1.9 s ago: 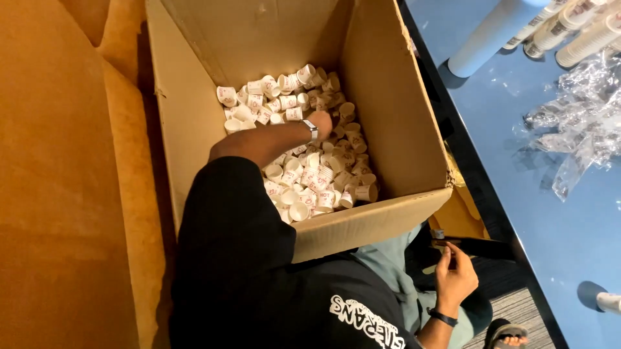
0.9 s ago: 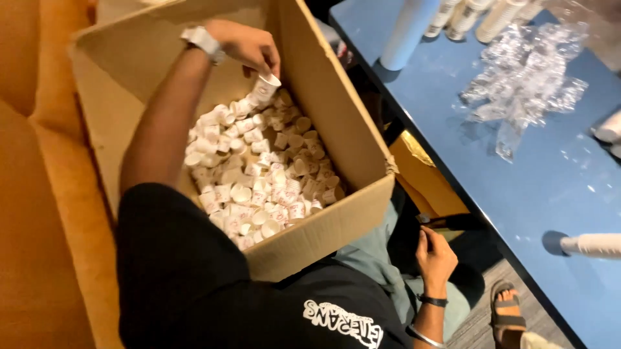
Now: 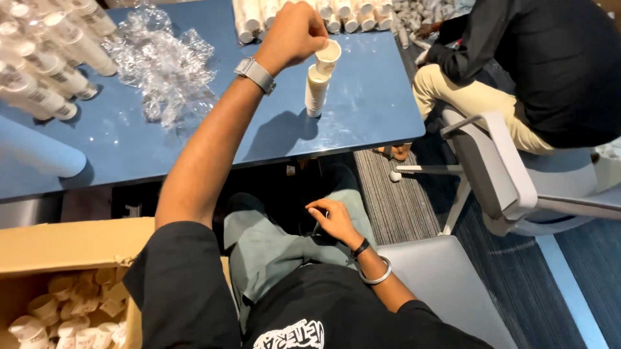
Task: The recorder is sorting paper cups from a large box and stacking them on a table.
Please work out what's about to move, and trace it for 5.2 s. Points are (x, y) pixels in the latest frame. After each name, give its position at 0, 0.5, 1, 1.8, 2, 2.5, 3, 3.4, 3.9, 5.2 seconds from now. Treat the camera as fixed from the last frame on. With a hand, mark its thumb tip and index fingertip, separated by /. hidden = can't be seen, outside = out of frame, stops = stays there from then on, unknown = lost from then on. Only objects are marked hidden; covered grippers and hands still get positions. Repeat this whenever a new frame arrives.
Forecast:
white paper cup: (327, 56) (319, 72) (315, 75) hidden hidden hidden hidden hidden hidden hidden
tall stack of paper cups: (316, 92) (316, 92) (313, 93) (321, 113) (322, 111) (342, 106) (348, 107) (350, 110) (344, 137) (323, 153)
clear plastic sleeve: hidden hidden hidden (191, 108) (191, 108) (263, 120) (289, 118) (282, 91) (299, 90) (285, 104)
left hand: (325, 43)/(321, 39) (319, 56)/(315, 57) (306, 69)/(312, 67) (273, 110)/(254, 90) (204, 110)/(172, 106) (250, 136)/(249, 117) (283, 102)/(269, 97) (281, 89)/(280, 84) (292, 124)/(297, 110) (294, 139)/(296, 134)
right hand: (310, 210)/(308, 207) (303, 215)/(301, 213) (336, 107)/(337, 92) (319, 117)/(313, 95) (323, 116)/(316, 95) (354, 110)/(340, 91) (374, 109)/(349, 92) (377, 111)/(350, 95) (372, 139)/(344, 122) (333, 165)/(321, 141)

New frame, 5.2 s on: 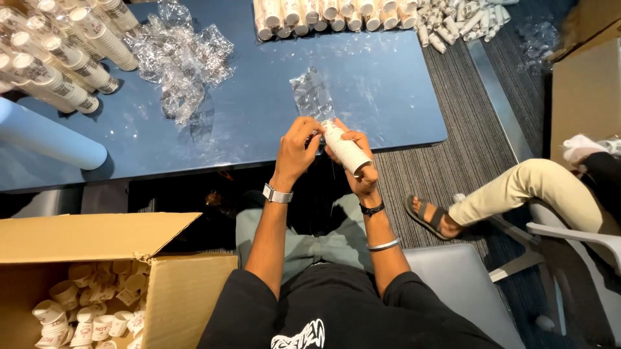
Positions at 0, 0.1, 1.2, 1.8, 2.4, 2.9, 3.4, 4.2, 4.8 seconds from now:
tall stack of paper cups: (345, 148) (345, 148) (322, 152) (322, 139) (324, 136) (324, 138) (319, 128) (314, 111) (317, 111)
clear plastic sleeve: (312, 97) (313, 97) (304, 106) (313, 116) (326, 141) (328, 144) (328, 131) (314, 111) (316, 111)
left hand: (318, 133)/(320, 128) (320, 135)/(321, 130) (311, 141)/(316, 137) (320, 149)/(324, 145) (327, 153)/(330, 148) (316, 151)/(312, 142) (326, 142)/(316, 116) (320, 124)/(311, 109) (325, 128)/(315, 92)
right hand: (357, 161)/(346, 136) (357, 161)/(345, 136) (318, 170)/(329, 129) (326, 154)/(335, 142) (325, 159)/(336, 138) (335, 151)/(342, 143) (340, 135)/(334, 111) (318, 105)/(322, 102) (309, 107)/(314, 103)

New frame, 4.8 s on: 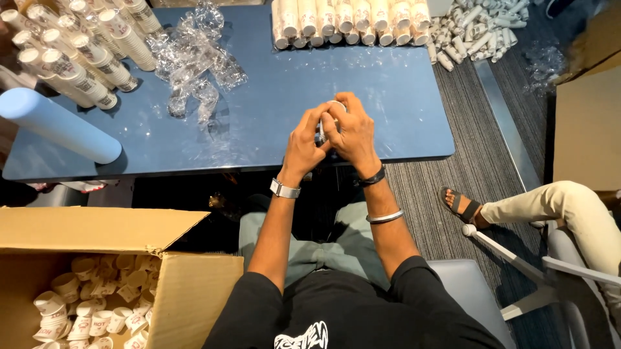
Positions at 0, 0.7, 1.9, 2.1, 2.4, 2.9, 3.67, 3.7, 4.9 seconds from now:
tall stack of paper cups: (330, 118) (288, 43) (295, 7) stops
clear plastic sleeve: (330, 118) (290, 47) (295, 7) stops
left hand: (337, 136)/(329, 100) (301, 76)/(280, 55) (311, 31)/outside (303, 44)/(265, 6) (290, 49)/(277, 28) (297, 53)/(276, 16) (298, 66)/(264, 38) (299, 69)/(265, 43) outside/(68, 335)
right hand: (323, 114)/(328, 111) (350, 101)/(355, 94) (332, 114)/(339, 115) (332, 113)/(339, 115) (332, 115)/(339, 117) (332, 115)/(338, 118) (333, 118)/(339, 120) (333, 119)/(340, 121) (330, 145)/(333, 139)

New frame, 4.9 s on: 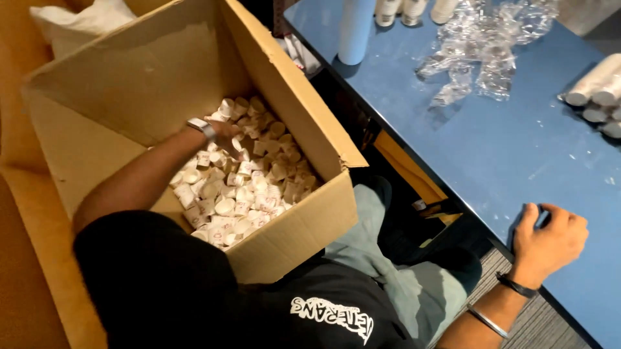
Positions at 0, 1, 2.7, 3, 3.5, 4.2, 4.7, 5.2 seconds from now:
bunch of white paper cups: hidden hidden (593, 85) (580, 161) (561, 160) (561, 166) (556, 162) (557, 162)
white paper cup: hidden hidden hidden (602, 195) (604, 211) outside stops
white paper cup: hidden hidden hidden hidden hidden (566, 182) (614, 204) hidden
white paper cup: hidden hidden hidden hidden hidden hidden (563, 150) (619, 204)
left hand: (240, 163)/(242, 135) (276, 149)/(274, 121) (609, 91)/outside (566, 168)/(592, 147) (559, 163)/(561, 154) (566, 171)/(561, 160) (569, 169)/(557, 160) (563, 181)/(553, 165)
right hand: (531, 219)/(540, 218) (529, 210)/(538, 209) (547, 204)/(556, 208) (585, 205)/(589, 197) (558, 202)/(584, 192) (560, 200)/(612, 198) (586, 196)/outside (602, 209)/(609, 205)

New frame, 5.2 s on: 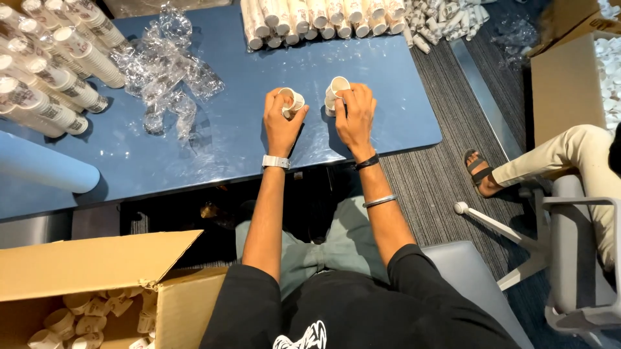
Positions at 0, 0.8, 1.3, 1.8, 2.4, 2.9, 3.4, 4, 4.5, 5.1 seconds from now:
white paper cup: hidden (306, 101) (342, 80) (331, 96) hidden hidden hidden hidden hidden hidden
white paper cup: hidden hidden (302, 102) (303, 102) (334, 84) (326, 95) hidden hidden hidden hidden
white paper cup: hidden hidden hidden hidden hidden (300, 109) (309, 104) (322, 95) hidden hidden
white paper cup: hidden hidden hidden hidden hidden hidden hidden (287, 106) (293, 102) (321, 91)
left hand: (306, 107)/(290, 105) (311, 114)/(305, 89) (314, 111)/(299, 92) (314, 112)/(299, 91) (311, 115)/(302, 93) (313, 116)/(301, 89) (312, 116)/(302, 85) (276, 111)/(272, 79) (294, 102)/(294, 92) (290, 100)/(289, 92)
right hand: (337, 100)/(337, 94) (309, 114)/(310, 108) (348, 92)/(348, 87) (335, 107)/(330, 96) (344, 91)/(343, 87) (335, 104)/(330, 100) (314, 112)/(315, 109) (320, 105)/(319, 99) (303, 115)/(302, 110) (329, 100)/(325, 95)

